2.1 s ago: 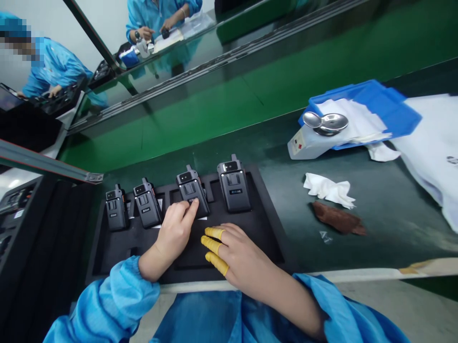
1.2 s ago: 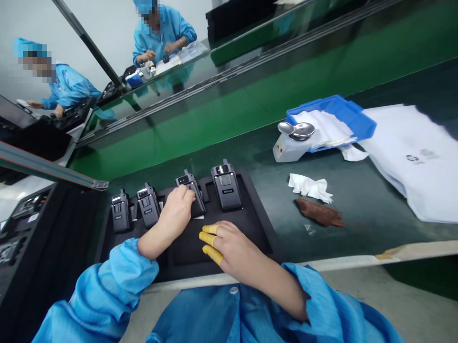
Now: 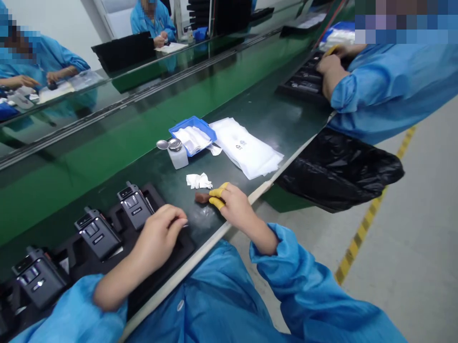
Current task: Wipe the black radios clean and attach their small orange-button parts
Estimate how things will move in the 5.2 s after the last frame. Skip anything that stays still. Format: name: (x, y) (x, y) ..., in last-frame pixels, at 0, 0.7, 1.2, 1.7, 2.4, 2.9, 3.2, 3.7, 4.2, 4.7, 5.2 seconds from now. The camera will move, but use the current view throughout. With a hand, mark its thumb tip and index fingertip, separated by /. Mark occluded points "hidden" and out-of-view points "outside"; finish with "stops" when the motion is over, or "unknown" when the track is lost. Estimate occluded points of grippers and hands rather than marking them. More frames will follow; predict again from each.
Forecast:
black radio: (136, 207) (136, 207) (136, 207) (136, 207) (136, 207) (136, 207) (136, 207) (136, 200) (134, 221) (146, 230) (147, 233)
brown cloth: (206, 199) (217, 176) (223, 176) (215, 183) (218, 180) stops
small white wipe: (193, 180) (193, 180) (193, 180) (193, 180) (193, 180) (193, 180) (193, 180) (193, 180) (193, 180) (187, 149) (171, 149)
left hand: (182, 216)/(183, 224) (199, 202)/(208, 195) (120, 249)/(128, 242) outside outside outside (86, 285)/(76, 265) (149, 200)/(115, 182) (139, 227)/(116, 203) (149, 232)/(132, 216) (142, 247)/(132, 215)
right hand: (213, 196)/(209, 194) (222, 178)/(220, 174) (222, 176)/(226, 179) (214, 194)/(215, 176) (165, 263)/(159, 258) (166, 263)/(157, 261) (165, 266)/(158, 260) (207, 188)/(202, 182) (211, 182)/(209, 184) (191, 154)/(187, 153) (180, 152)/(174, 155)

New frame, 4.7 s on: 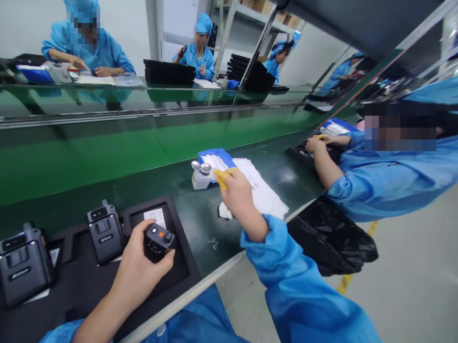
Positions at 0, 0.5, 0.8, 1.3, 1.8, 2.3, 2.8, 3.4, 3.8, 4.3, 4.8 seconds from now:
black radio: (157, 242) (159, 247) (160, 256) (158, 263) (159, 264) (159, 258) (160, 258) (155, 222) (153, 214) stops
black radio: (107, 232) (107, 232) (107, 232) (107, 232) (107, 232) (107, 232) (107, 232) (107, 232) (107, 232) (111, 233) (108, 275)
small white wipe: (214, 175) (202, 171) (164, 238) (150, 253) (154, 254) (165, 245) (164, 241) (199, 205) (201, 202) (206, 170) (133, 243)
left hand: (168, 247)/(152, 224) (158, 262)/(159, 224) (154, 272)/(163, 234) (157, 271)/(165, 236) (159, 270)/(164, 238) (157, 270)/(164, 236) (159, 269)/(167, 235) (165, 232)/(141, 194) (154, 199)/(133, 177) (119, 218)/(85, 195) (111, 289)/(106, 246)
right hand: (220, 182)/(214, 179) (213, 178)/(204, 177) (183, 236)/(147, 245) (173, 251)/(153, 261) (172, 247)/(152, 259) (185, 238)/(163, 249) (186, 237)/(164, 242) (211, 211)/(201, 213) (211, 210)/(204, 211) (215, 171)/(207, 175) (154, 241)/(125, 250)

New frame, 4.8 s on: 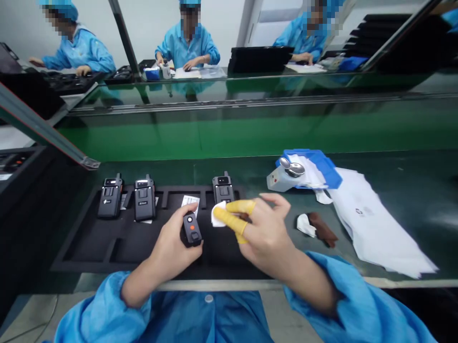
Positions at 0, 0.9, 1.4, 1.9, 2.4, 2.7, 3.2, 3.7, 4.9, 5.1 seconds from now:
black radio: (191, 229) (191, 241) (192, 240) (193, 238) (193, 240) (193, 239) (193, 239) (186, 195) (164, 196) (164, 196)
black radio: (145, 199) (145, 199) (145, 199) (145, 199) (145, 199) (145, 199) (145, 199) (145, 199) (148, 226) (149, 231)
small white wipe: (218, 213) (194, 231) (202, 227) (208, 232) (199, 232) (208, 229) (204, 237) (218, 246) (160, 218) (137, 221)
left hand: (195, 240)/(196, 207) (193, 246)/(202, 220) (193, 245)/(201, 219) (192, 245)/(202, 219) (192, 248)/(203, 221) (192, 247)/(202, 220) (193, 247)/(203, 220) (192, 193)/(175, 161) (146, 233)/(146, 209) (143, 236)/(145, 210)
right hand: (242, 219)/(217, 216) (210, 232)/(192, 234) (223, 226)/(203, 231) (228, 230)/(210, 237) (218, 240)/(207, 245) (228, 230)/(205, 233) (226, 236)/(202, 238) (237, 254)/(218, 249) (178, 220)/(157, 218) (156, 221)/(138, 223)

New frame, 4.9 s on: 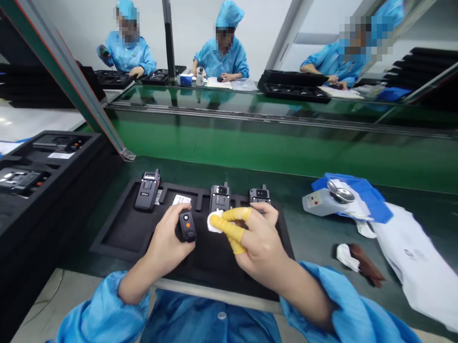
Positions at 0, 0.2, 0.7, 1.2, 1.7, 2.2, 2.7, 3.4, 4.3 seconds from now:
black radio: (187, 226) (186, 230) (186, 229) (184, 227) (185, 229) (184, 230) (186, 228) (182, 200) (180, 194)
small white wipe: (214, 222) (189, 220) (192, 218) (195, 218) (189, 219) (184, 219) (192, 222) (211, 232) (211, 245)
left hand: (188, 233)/(192, 209) (185, 236)/(191, 210) (186, 234)/(191, 209) (184, 234)/(190, 211) (184, 234)/(189, 209) (183, 235)/(188, 210) (184, 236)/(186, 210) (189, 210)/(177, 178) (160, 188)/(146, 176)
right hand: (233, 227)/(213, 221) (209, 224)/(189, 222) (211, 218)/(190, 218) (212, 219)/(195, 222) (205, 226)/(194, 230) (202, 224)/(186, 221) (208, 232)/(197, 235) (231, 239)/(213, 236) (226, 254)/(214, 254)

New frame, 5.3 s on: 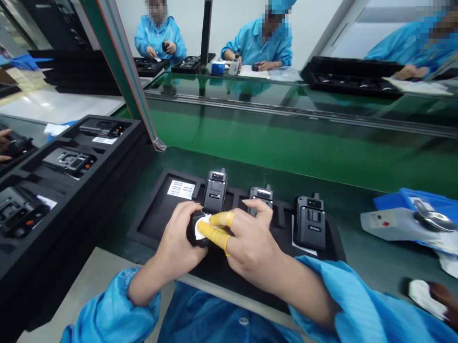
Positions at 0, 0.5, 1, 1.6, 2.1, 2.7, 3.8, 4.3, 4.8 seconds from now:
black radio: (198, 231) (197, 228) (196, 226) (200, 225) (199, 226) (199, 226) hidden (209, 186) hidden
small white wipe: (202, 228) (199, 223) (196, 219) (211, 222) (202, 221) (215, 217) (270, 221) outside (457, 220)
right hand: (228, 230)/(206, 231) (221, 224)/(201, 228) (217, 224)/(201, 225) (232, 233)/(221, 243) (220, 234)/(212, 245) (234, 228)/(220, 234) (303, 236)/(282, 239) outside outside

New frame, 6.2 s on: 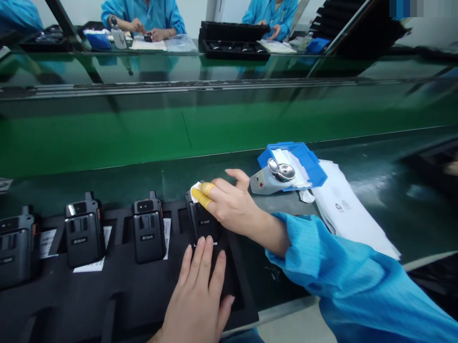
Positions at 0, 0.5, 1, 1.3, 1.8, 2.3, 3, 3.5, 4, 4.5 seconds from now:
small white wipe: (195, 191) (192, 190) (220, 188) (195, 196) (213, 195) (201, 203) (223, 193) (201, 192) (207, 220) (201, 223)
right hand: (205, 195)/(201, 198) (203, 194)/(198, 196) (229, 191)/(224, 198) (207, 199)/(200, 202) (222, 200)/(218, 204) (219, 209)/(210, 211) (233, 199)/(226, 203) (208, 199)/(203, 201) (219, 224)/(208, 222) (213, 230)/(206, 230)

